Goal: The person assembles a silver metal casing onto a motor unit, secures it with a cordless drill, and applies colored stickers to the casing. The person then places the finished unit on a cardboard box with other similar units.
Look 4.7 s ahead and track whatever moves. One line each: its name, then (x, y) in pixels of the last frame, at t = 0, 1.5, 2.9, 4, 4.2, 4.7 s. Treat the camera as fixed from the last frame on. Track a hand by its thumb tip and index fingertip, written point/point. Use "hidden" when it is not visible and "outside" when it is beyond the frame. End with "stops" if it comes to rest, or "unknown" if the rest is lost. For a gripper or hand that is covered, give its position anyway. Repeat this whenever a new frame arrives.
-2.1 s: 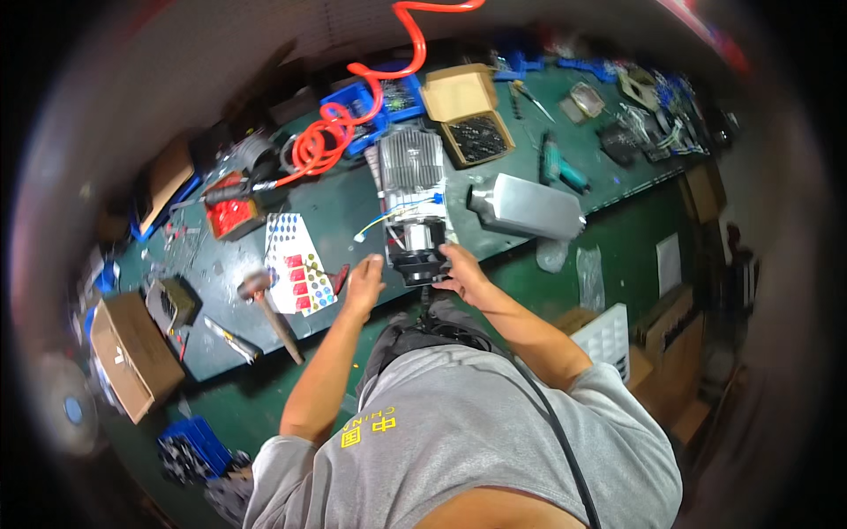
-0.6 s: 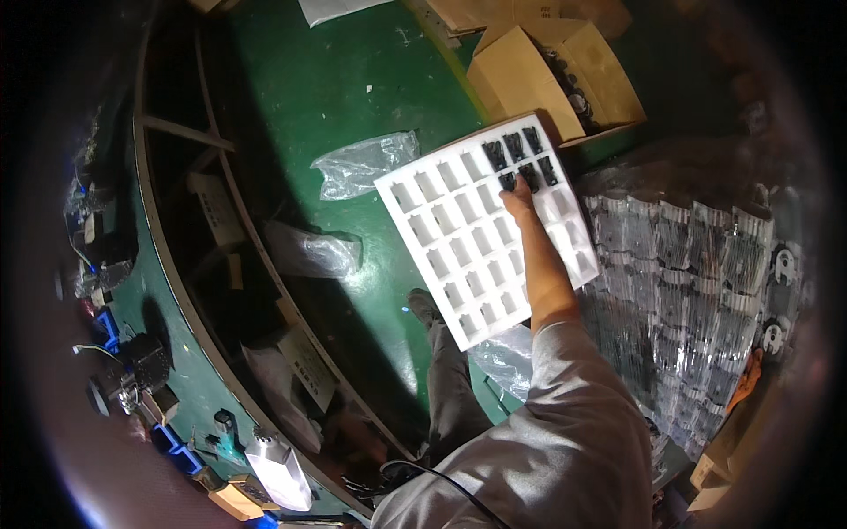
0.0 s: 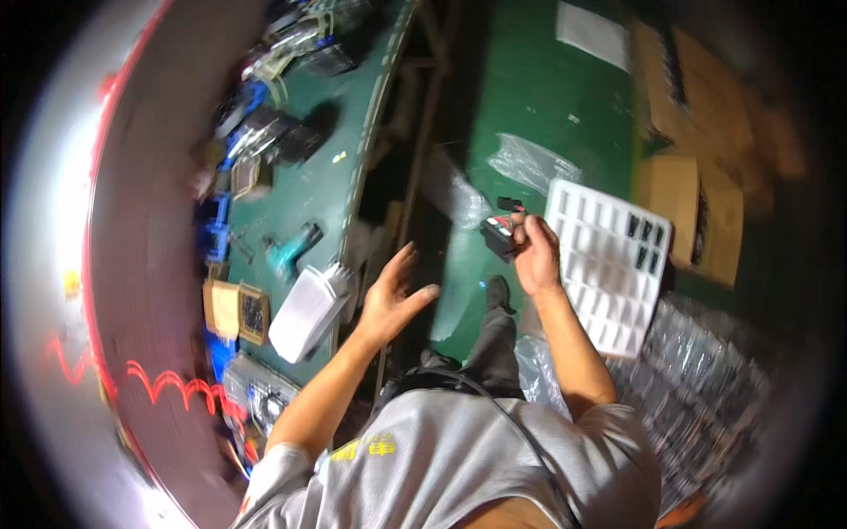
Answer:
black control module with cable: (499, 237) (242, 439) (283, 469) (285, 460) (287, 464) (282, 458)
left hand: (432, 292)/(409, 248) (246, 456)/(219, 443) (297, 471)/(284, 452) (293, 459)/(280, 452) (297, 465)/(276, 456) (295, 460)/(270, 452)
right hand: (533, 221)/(516, 221) (226, 419)/(234, 427) (270, 464)/(267, 458) (282, 452)/(285, 447) (256, 436)/(258, 428) (268, 440)/(276, 434)

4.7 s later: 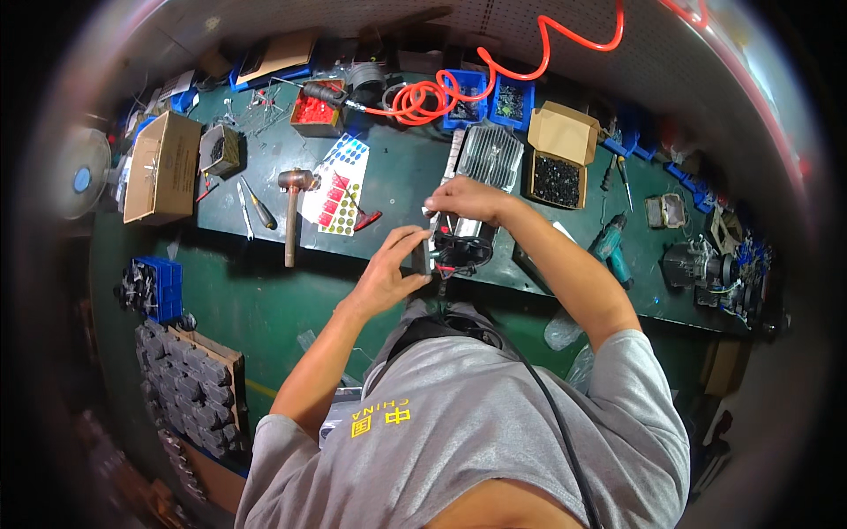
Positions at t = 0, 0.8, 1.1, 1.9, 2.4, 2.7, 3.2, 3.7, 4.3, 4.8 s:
black control module with cable: (422, 255) (441, 237) (462, 259) (508, 267) (433, 271) (446, 271) (558, 237) (546, 232) (545, 234) (530, 237)
left hand: (424, 281)/(430, 234) (440, 260)/(445, 211) (466, 284)/(468, 232) (477, 207)/(489, 202) (470, 220)/(475, 210) (518, 210)/(502, 203) (541, 199)/(548, 194) (539, 213)/(544, 204) (538, 218)/(539, 209) (510, 224)/(512, 219)
right hand: (428, 208)/(432, 217) (454, 230)/(451, 226) (474, 250)/(478, 242) (520, 247)/(512, 252) (433, 253)/(448, 257) (452, 254)/(457, 256) (569, 218)/(555, 225) (558, 214)/(539, 219) (558, 216)/(540, 221) (546, 216)/(532, 231)

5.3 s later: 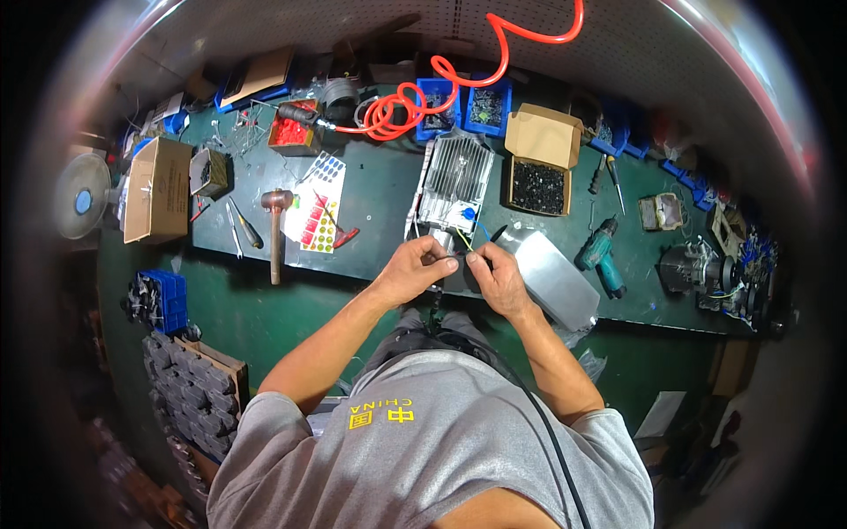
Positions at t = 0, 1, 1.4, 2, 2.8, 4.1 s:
black control module with cable: (458, 271) (486, 245) (482, 242) (473, 245) (433, 275) (443, 241)
left hand: (454, 264)/(447, 264) (445, 236)/(446, 231) (452, 244)/(453, 241) (447, 246)/(449, 244) (426, 276)/(423, 270) (427, 227)/(430, 236)
right hand: (471, 257)/(478, 264) (491, 224)/(480, 238) (487, 224)/(476, 236) (480, 226)/(470, 241) (446, 265)/(455, 269) (464, 250)/(472, 259)

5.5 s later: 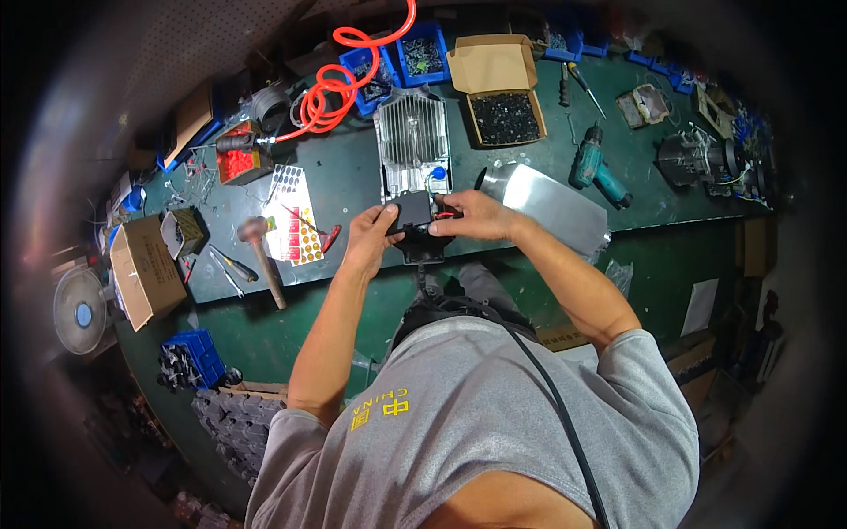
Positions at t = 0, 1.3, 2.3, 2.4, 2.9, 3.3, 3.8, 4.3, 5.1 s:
left hand: (393, 205)/(401, 210) (411, 210)/(411, 209) (411, 206)/(405, 209) (410, 206)/(406, 208) (410, 206)/(405, 209) (411, 206)/(407, 209) (412, 206)/(408, 207) (414, 209)/(408, 209) (327, 269)/(318, 267)
right hand: (435, 230)/(442, 216) (436, 216)/(439, 219) (474, 221)/(478, 218) (472, 217)/(475, 221) (476, 212)/(476, 223) (478, 215)/(479, 222) (454, 211)/(464, 215) (452, 212)/(462, 217) (464, 204)/(467, 209)

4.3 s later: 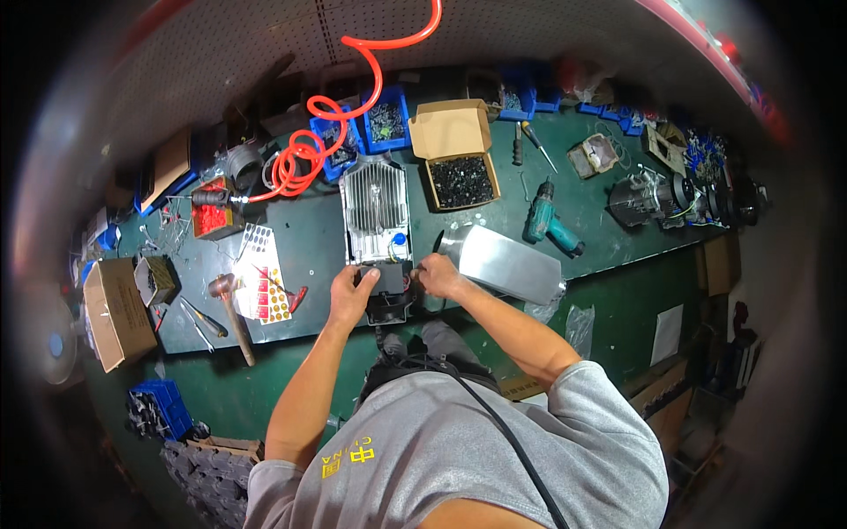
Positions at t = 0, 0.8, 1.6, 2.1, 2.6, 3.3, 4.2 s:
teal cordless drill: (547, 220) (547, 220) (547, 220) (547, 220) (547, 220) (537, 220) (283, 255)
left hand: (375, 273)/(370, 273) (294, 330)/(285, 327) (211, 337)/(207, 333) (267, 321)/(263, 316) (299, 304)/(292, 291) (288, 356)/(283, 346) (315, 321)/(301, 272)
right hand: (411, 274)/(421, 279) (423, 267)/(426, 271) (431, 300)/(434, 291) (358, 314)/(356, 308) (410, 343)/(410, 338) (551, 243)/(559, 225) (280, 313)/(296, 269)

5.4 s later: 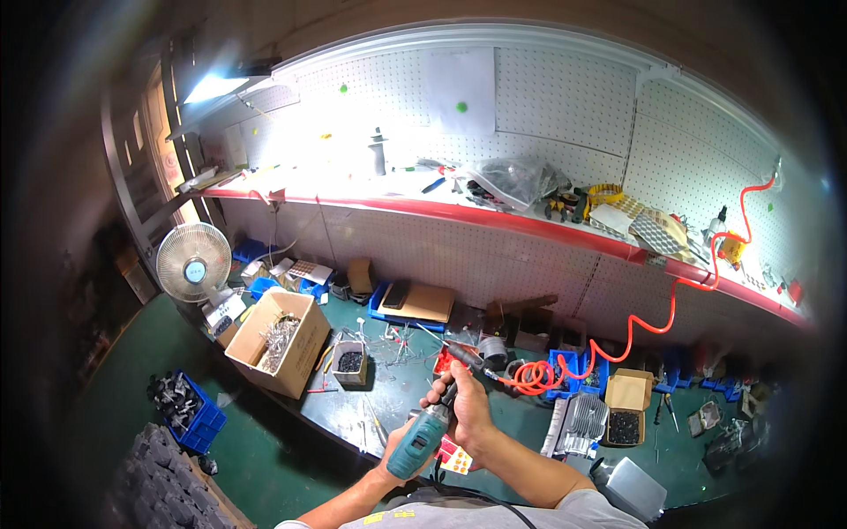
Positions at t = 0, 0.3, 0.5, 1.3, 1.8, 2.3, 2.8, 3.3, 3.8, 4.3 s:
teal cordless drill: (422, 435) (402, 404) (384, 393) (362, 424) (390, 438) (429, 438) (416, 458) (380, 465) (375, 432) (395, 422)
long thin screwdriver bit: hidden hidden hidden hidden hidden hidden hidden (462, 410) (477, 431) (496, 396)
left hand: (438, 442)/(436, 429) (425, 416)/(423, 407) (400, 408)/(402, 401) (365, 440)/(363, 436) (392, 456)/(390, 450) (433, 459)/(430, 451) (420, 478)/(419, 468) (386, 487)/(379, 481) (386, 452)/(386, 442) (399, 443)/(403, 435)
right hand: (458, 362)/(447, 379) (434, 323)/(418, 343) (436, 224)/(433, 238) (517, 360)/(521, 363) (499, 415)/(503, 413) (501, 416)/(503, 414) (464, 438)/(464, 435) (468, 412)/(467, 411) (482, 428)/(475, 420) (492, 395)/(487, 395)

